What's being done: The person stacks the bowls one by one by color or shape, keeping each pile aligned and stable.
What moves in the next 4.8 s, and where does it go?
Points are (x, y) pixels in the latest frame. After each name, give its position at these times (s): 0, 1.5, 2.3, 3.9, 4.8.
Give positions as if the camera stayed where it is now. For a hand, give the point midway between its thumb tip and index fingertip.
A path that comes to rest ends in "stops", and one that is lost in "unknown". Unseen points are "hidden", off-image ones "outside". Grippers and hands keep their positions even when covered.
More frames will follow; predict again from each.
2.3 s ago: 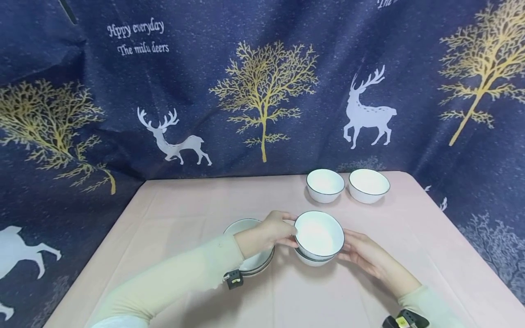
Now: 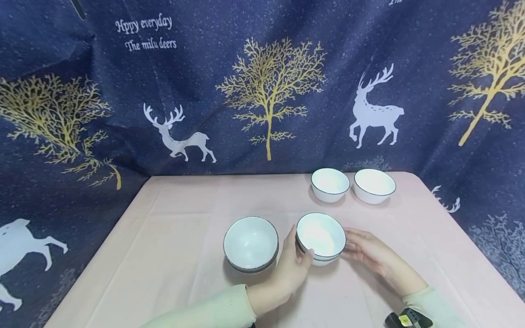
white bowl with dark rim: (375, 186) (375, 186) (374, 186) (373, 193) (350, 201)
right hand: (341, 233) (400, 187) (390, 190) (394, 195) (373, 197)

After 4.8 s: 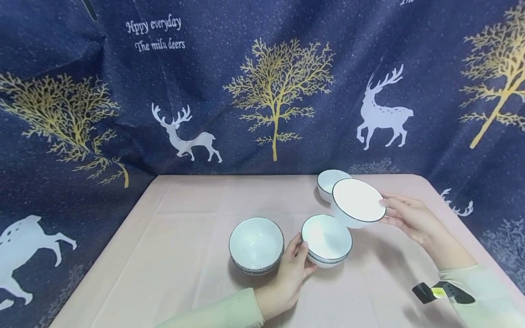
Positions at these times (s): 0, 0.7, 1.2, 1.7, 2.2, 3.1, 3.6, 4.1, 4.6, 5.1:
white bowl with dark rim: (358, 203) (338, 216) (330, 223) (328, 230) stops
right hand: (381, 200) (357, 208) (348, 214) (346, 218) (346, 217) (343, 215) (346, 203) (367, 177) (369, 180) (353, 186)

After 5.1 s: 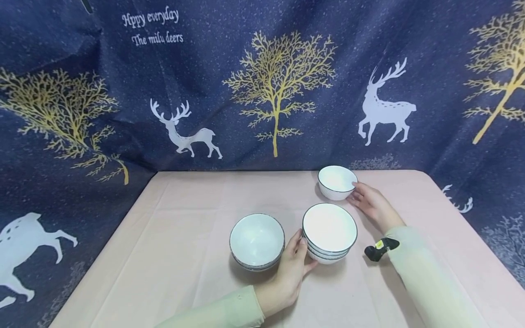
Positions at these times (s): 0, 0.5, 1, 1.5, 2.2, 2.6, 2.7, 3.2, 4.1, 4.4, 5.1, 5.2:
white bowl with dark rim: (337, 182) (338, 182) (337, 182) (341, 183) (349, 183) (350, 189) (351, 190) (347, 202) (333, 222) stops
right hand: (354, 182) (352, 183) (353, 185) (357, 184) (367, 183) (370, 188) (370, 189) (369, 199) (353, 208) (350, 208) stops

